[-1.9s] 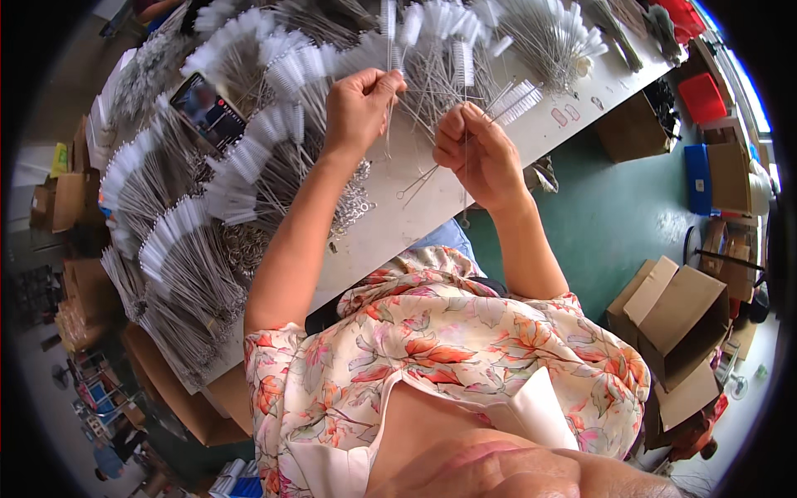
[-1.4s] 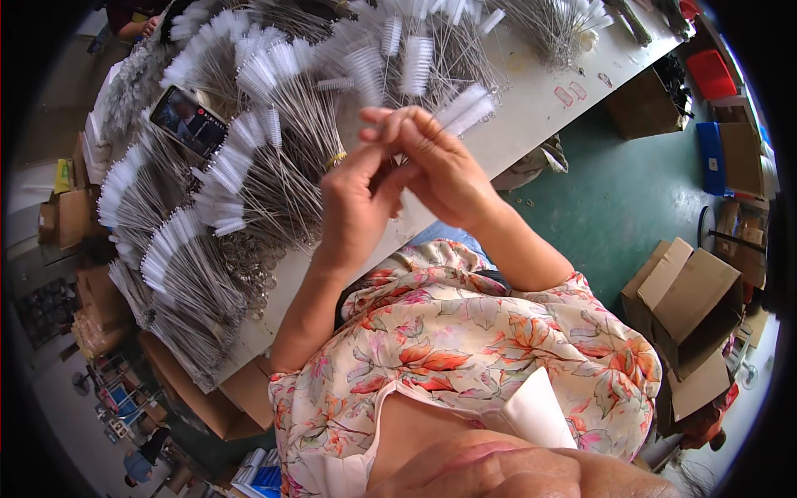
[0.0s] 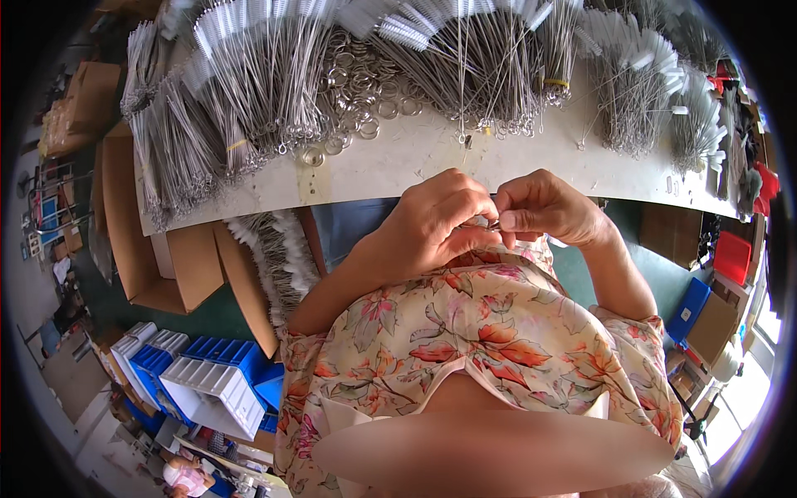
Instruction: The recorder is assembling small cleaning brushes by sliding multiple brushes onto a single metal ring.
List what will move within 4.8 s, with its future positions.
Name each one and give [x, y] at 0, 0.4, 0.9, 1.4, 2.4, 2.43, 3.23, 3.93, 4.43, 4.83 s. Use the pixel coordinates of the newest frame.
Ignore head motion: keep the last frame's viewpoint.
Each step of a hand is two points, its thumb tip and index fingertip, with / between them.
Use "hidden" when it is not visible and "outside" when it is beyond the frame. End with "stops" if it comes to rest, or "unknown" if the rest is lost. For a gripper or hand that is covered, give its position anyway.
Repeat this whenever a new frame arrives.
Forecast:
bunch of white wire cleaning brushes: [498, 224] [508, 226] [573, 184] [506, 163] [475, 153] [472, 148] [433, 159] [473, 169] stops
metal ring: hidden hidden hidden [406, 141] [439, 158] [441, 156] [416, 142] [390, 174] stops
left hand: [495, 247]/[493, 215] [501, 242]/[503, 223] [396, 96]/[388, 91] [408, 111]/[404, 120] [440, 159]/[446, 122] [440, 158]/[446, 122] [407, 149]/[417, 117] [172, 137]/[175, 144] [166, 75]/[172, 73] [255, 62]/[247, 69]
right hand: [502, 217]/[501, 231] [513, 228]/[508, 237] [514, 176]/[515, 173] [489, 151]/[484, 145] [489, 162]/[481, 156] [495, 150]/[482, 147] [443, 166]/[433, 165] [474, 66]/[482, 59] [477, 28]/[479, 24] [640, 64]/[638, 74]

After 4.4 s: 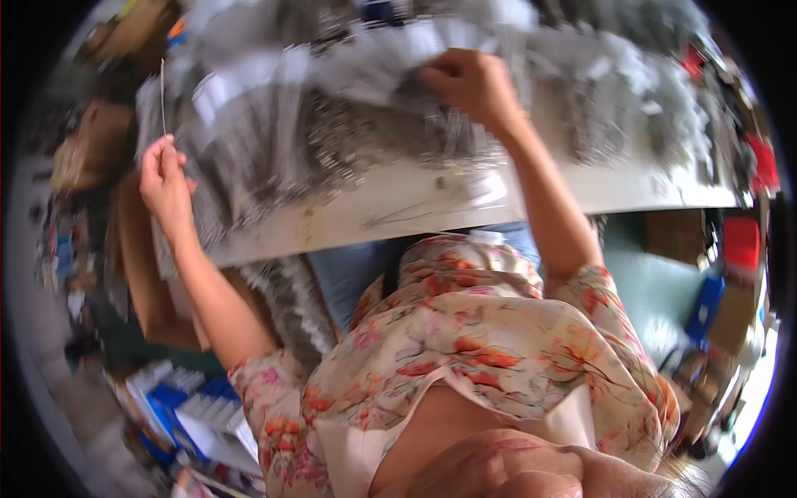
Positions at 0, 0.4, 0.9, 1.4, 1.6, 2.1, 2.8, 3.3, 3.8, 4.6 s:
bunch of white wire cleaning brushes: [442, 207] [442, 207] [442, 207] [442, 207] [442, 207] [442, 207] [442, 207] [442, 207] [442, 207] [428, 232]
bunch of white wire cleaning brushes: hidden [580, 49] [572, 65] [604, 48] [555, 61] [523, 94] [407, 222] [454, 211] [612, 197] [486, 226]
left hand: [170, 144]/[175, 142] [245, 130]/[240, 136] [239, 138]/[235, 144] [215, 123]/[219, 108] [221, 126]/[234, 118] [223, 132]/[242, 123] [424, 176]/[432, 159] [454, 280]/[424, 126] [325, 200]/[322, 184] [341, 230]/[352, 221]
right hand: [427, 74]/[430, 69] [587, 67]/[589, 78] [578, 79]/[581, 78] [609, 54]/[599, 52] [565, 78]/[570, 77] [656, 22]/[656, 30] [437, 122]/[404, 128] [410, 215]/[403, 212] [549, 180]/[550, 177] [404, 240]/[401, 233]

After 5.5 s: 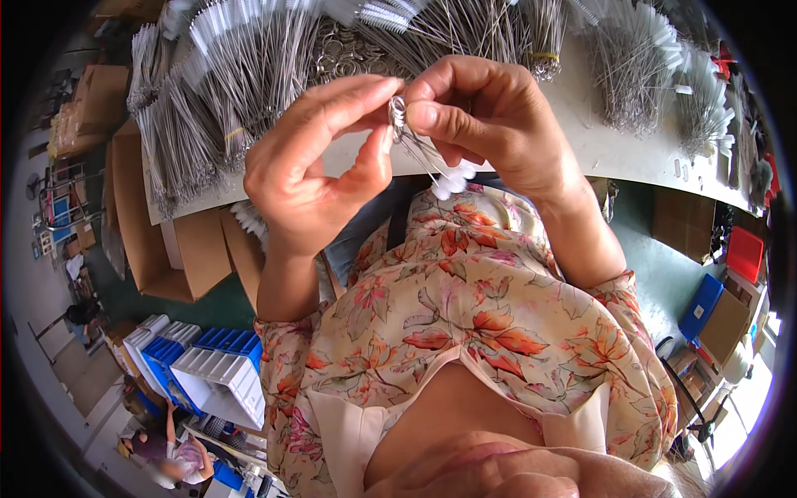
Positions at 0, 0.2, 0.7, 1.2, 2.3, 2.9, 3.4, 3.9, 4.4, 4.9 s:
bunch of white wire cleaning brushes: [426, 152] [413, 162] [418, 158] [418, 159] [377, 177] [312, 191] [317, 175] [342, 153] [333, 168] [321, 173]
metal ring: [392, 115] [395, 127] [385, 122] [390, 124] [370, 151] [301, 126] [303, 80] [330, 61] [317, 91] [300, 104]
left hand: [380, 117]/[380, 83] [384, 125]/[388, 93] [375, 129]/[375, 90] [375, 128]/[381, 88] [348, 147]/[353, 139] [272, 135]/[292, 122] [275, 93]/[292, 77] [342, 144]/[334, 129] [310, 160]/[301, 152] [304, 185]/[302, 183]
right hand: [418, 111]/[411, 115] [416, 128]/[413, 130] [414, 132]/[408, 127] [415, 126]/[406, 112] [387, 147]/[383, 150] [316, 165]/[322, 152] [315, 73]/[316, 74] [321, 60]/[335, 60] [323, 68]/[311, 79] [294, 114]/[281, 116]

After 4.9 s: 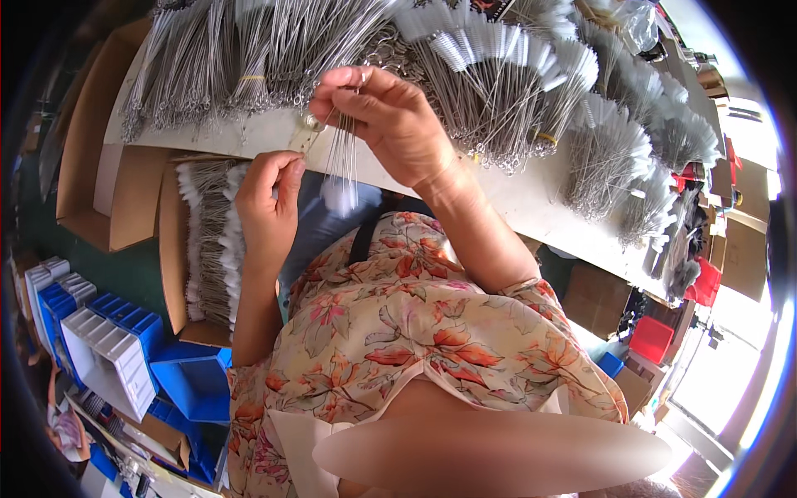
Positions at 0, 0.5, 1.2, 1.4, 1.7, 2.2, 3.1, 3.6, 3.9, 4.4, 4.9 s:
bunch of white wire cleaning brushes: [342, 156] [333, 182] [232, 242] [194, 217] [200, 177] hidden hidden hidden hidden hidden hidden
left hand: [300, 163]/[298, 160] [316, 164]/[319, 157] [253, 228]/[250, 210] [218, 198]/[218, 190] [230, 172]/[220, 155] [241, 164]/[229, 158] outside outside outside outside unknown
right hand: [347, 88]/[331, 82] [336, 127]/[321, 117] [280, 237]/[252, 229] [326, 231]/[305, 210] [346, 226]/[334, 216] [335, 213]/[327, 217] [591, 31]/[581, 27] outside outside [583, 48]/[580, 44] [597, 34]/[597, 38]

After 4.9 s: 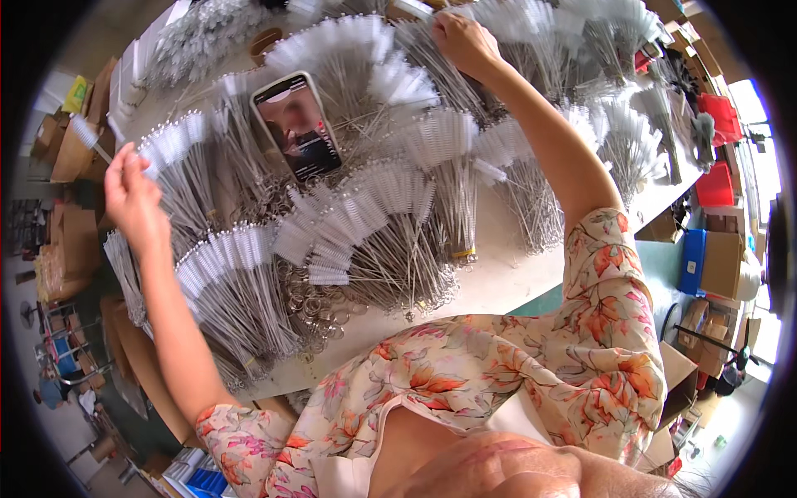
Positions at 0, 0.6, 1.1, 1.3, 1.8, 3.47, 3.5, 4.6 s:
bunch of white wire cleaning brushes: [110, 156] [126, 275] [166, 288] [290, 259] [356, 337] [516, 292] [519, 288] [430, 321]
left hand: [132, 154]/[132, 142] [139, 295]/[153, 273] [199, 319]/[218, 300] [308, 294]/[288, 268] [344, 322]/[342, 320] [331, 290]/[320, 280] [332, 284]/[321, 275] [311, 279]/[305, 279]
right hand: [434, 28]/[440, 28] [539, 30]/[546, 29] outside [312, 259]/[284, 251] [343, 242]/[331, 263] [463, 310]/[462, 311] [465, 307]/[464, 307] [387, 340]/[383, 335]

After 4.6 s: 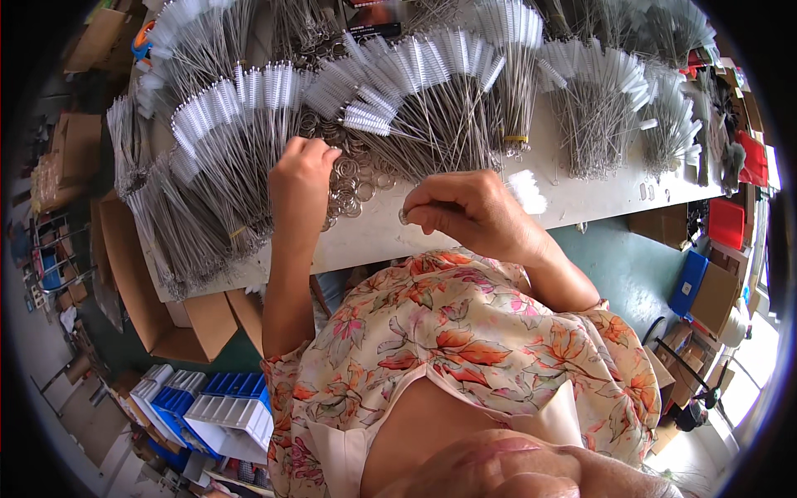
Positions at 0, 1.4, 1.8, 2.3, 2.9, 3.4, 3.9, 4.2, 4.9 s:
bunch of white wire cleaning brushes: [479, 203] [450, 210] [451, 221] [496, 196] [387, 195] [379, 201] [393, 222] [394, 219] [439, 219]
metal ring: hidden [372, 193] [370, 197] [372, 205] [354, 203] [351, 205] [361, 215] [364, 217] [359, 243]
left hand: [333, 150]/[324, 149] [364, 196]/[361, 169] [359, 199]/[365, 174] [369, 216]/[367, 181] [348, 205]/[338, 179] [348, 208]/[345, 178] [355, 222]/[352, 192] [356, 218]/[357, 192] [262, 140]/[257, 137]
right hand: [421, 218]/[416, 212] [390, 225]/[391, 215] [390, 233]/[387, 226] [415, 241]/[393, 228] [373, 201]/[367, 204] [366, 200]/[363, 197] [381, 215]/[380, 212] [381, 219]/[379, 212] [383, 244]/[376, 240]

